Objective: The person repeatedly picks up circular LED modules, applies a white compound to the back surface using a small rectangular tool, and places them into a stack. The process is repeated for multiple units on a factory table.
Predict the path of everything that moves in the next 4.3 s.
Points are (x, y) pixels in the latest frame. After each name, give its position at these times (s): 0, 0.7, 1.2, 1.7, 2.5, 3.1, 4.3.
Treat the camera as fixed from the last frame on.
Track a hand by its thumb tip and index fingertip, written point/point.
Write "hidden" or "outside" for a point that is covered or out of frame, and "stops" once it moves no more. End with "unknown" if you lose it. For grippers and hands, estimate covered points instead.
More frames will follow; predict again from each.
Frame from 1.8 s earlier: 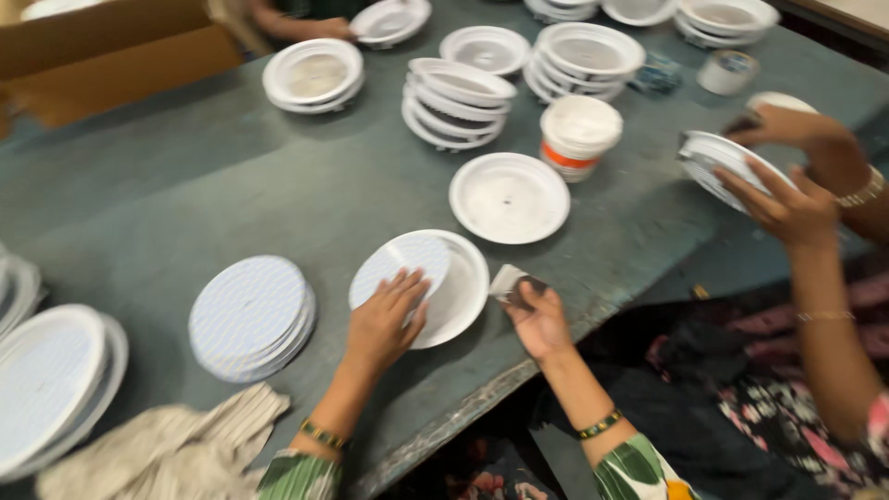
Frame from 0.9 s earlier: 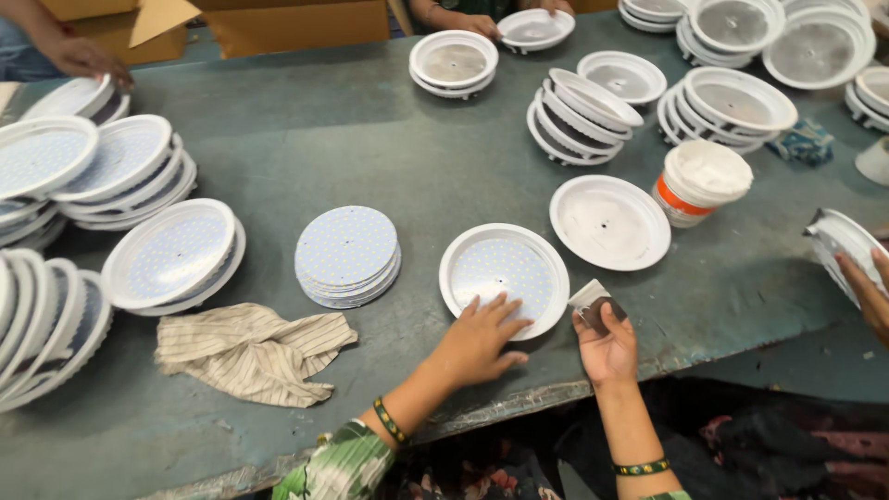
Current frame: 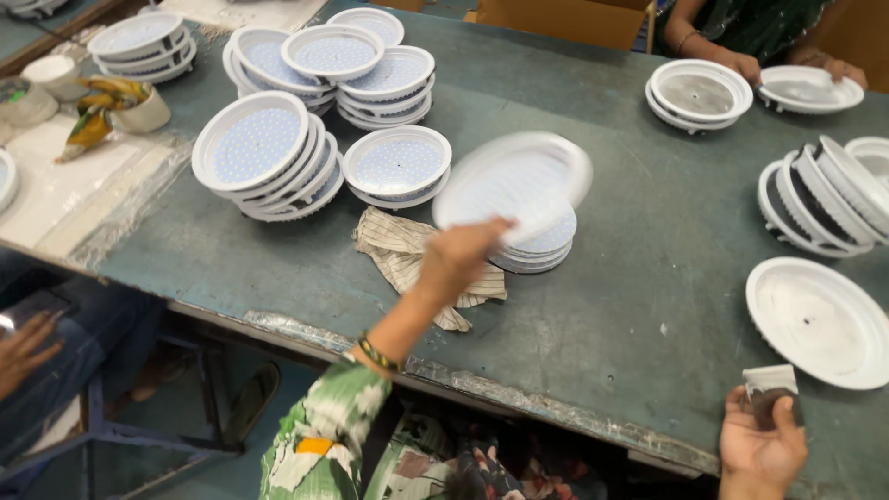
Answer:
white round lamp housing: (511, 187) (401, 158) stops
round LED disc: (514, 192) (403, 161) stops
small rectangular scraper: (771, 390) (776, 387) (793, 403) outside outside outside hidden
white round lamp housing: (817, 321) (817, 321) (816, 314) (665, 331) (612, 336) stops
left hand: (483, 240)/(508, 225) (539, 225)/(547, 198) (762, 330)/(774, 316) (588, 333)/(607, 309) (501, 328)/(509, 310) (495, 333)/(504, 316) (536, 291)/(542, 248)
right hand: (784, 403)/(784, 399) (794, 398)/(793, 391) (818, 413)/(816, 401) outside outside outside (701, 307)/(696, 298)

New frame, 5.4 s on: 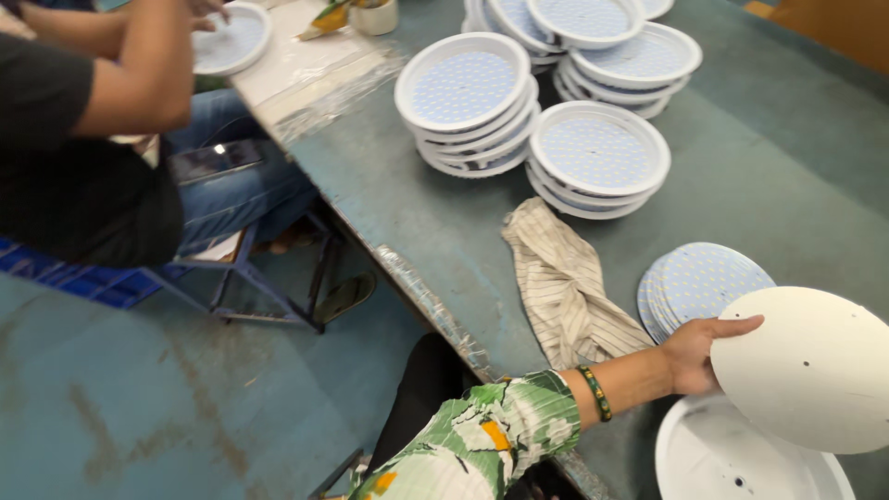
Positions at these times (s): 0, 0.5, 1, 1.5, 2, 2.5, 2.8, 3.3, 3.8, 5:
small rectangular scraper: hidden outside outside (858, 419) (860, 419) outside (844, 410) (811, 476) (818, 470) outside
round LED disc: (806, 367) (811, 400) (839, 433) (839, 420) (837, 424) (833, 427) (820, 421) (815, 438) (824, 441) (835, 461)
left hand: (752, 323)/(774, 333) (769, 345)/(806, 364) (831, 387)/(875, 369) (827, 384)/(871, 364) (829, 387)/(870, 366) (833, 386)/(887, 374) (814, 367)/(864, 359) (798, 363)/(862, 373) (811, 368)/(876, 376) (819, 379)/outside

